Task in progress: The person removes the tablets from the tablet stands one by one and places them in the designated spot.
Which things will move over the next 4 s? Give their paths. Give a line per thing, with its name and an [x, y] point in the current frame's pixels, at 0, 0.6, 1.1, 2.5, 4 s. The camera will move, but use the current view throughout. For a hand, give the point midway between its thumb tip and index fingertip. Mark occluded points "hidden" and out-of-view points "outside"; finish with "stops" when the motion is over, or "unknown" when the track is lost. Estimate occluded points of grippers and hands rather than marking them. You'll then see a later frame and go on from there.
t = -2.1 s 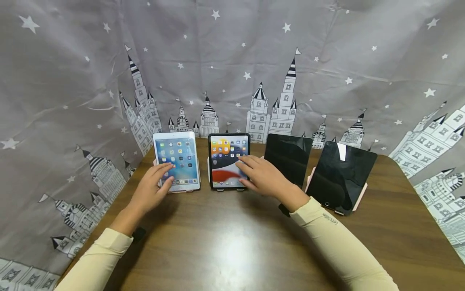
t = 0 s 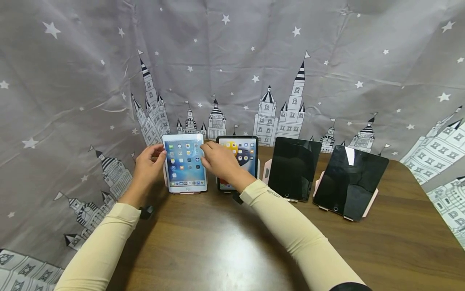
white tablet with lit screen: [185, 162] [185, 163] [186, 163] [184, 165] [180, 173]

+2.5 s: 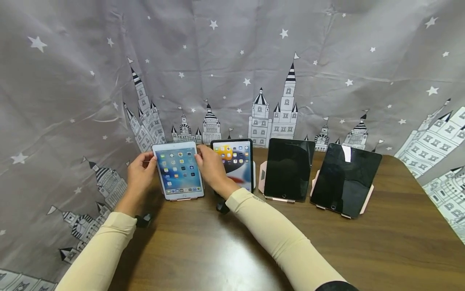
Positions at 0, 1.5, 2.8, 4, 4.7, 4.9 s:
white tablet with lit screen: [179, 171] [175, 179] [176, 203] [173, 222] [170, 231] [170, 232]
left hand: [153, 155] [150, 160] [155, 180] [156, 198] [155, 208] [156, 209]
right hand: [195, 151] [195, 161] [197, 180] [197, 199] [196, 209] [196, 211]

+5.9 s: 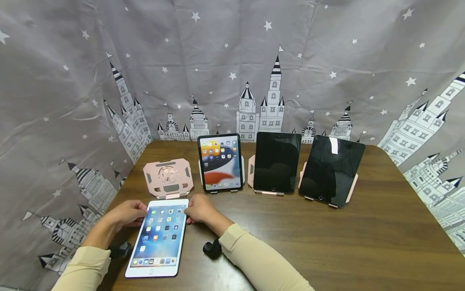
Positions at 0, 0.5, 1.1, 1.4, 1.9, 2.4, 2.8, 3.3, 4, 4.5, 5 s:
white tablet with lit screen: [160, 235] [161, 234] [161, 234] [162, 234] [169, 240] stops
left hand: [145, 214] [146, 214] [146, 214] [145, 214] [154, 200] [185, 173] [191, 160] [197, 149] stops
right hand: [187, 213] [187, 213] [188, 213] [188, 212] [192, 202] [222, 175] [235, 158] [239, 148] [241, 144] stops

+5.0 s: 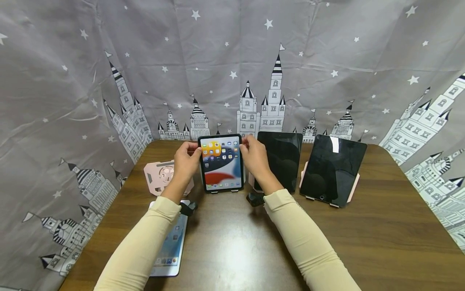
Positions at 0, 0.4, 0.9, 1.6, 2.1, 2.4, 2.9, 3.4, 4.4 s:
black-framed tablet with lit screen: [221, 162] [221, 163] [221, 166] [220, 173] [219, 179] [217, 183] [215, 190] [213, 194] [209, 204]
left hand: [199, 147] [199, 148] [199, 150] [197, 155] [197, 159] [195, 163] [193, 168] [192, 172] [187, 182]
right hand: [241, 143] [243, 144] [243, 148] [241, 154] [241, 159] [239, 163] [237, 168] [237, 172] [232, 182]

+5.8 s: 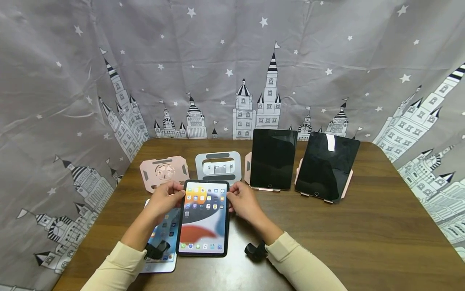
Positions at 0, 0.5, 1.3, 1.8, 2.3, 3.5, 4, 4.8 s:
black-framed tablet with lit screen: [204, 217] [205, 222] [205, 226] [205, 230] [205, 231] stops
left hand: [183, 192] [185, 197] [184, 202] [185, 206] [186, 208] [188, 210] [188, 211] [197, 199]
right hand: [228, 195] [229, 199] [229, 204] [229, 207] [230, 210] [231, 211] [231, 212] [243, 201]

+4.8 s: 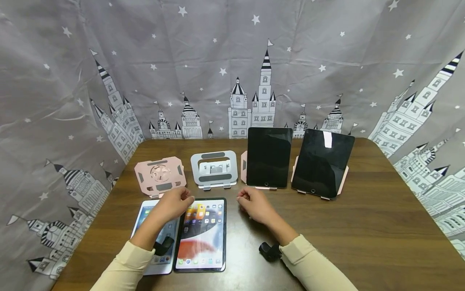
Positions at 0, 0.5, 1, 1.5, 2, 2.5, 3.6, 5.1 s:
black tablet with dark screen: [269, 158] [269, 158] [269, 158] [269, 158] [269, 157] [269, 158] [266, 162] [259, 188]
left hand: [192, 200] [222, 178] [242, 149] [244, 136] [249, 135] [249, 135] [246, 139] [239, 162]
right hand: [239, 200] [274, 176] [294, 152] [297, 140] [294, 138] [293, 141] [292, 144] [283, 167]

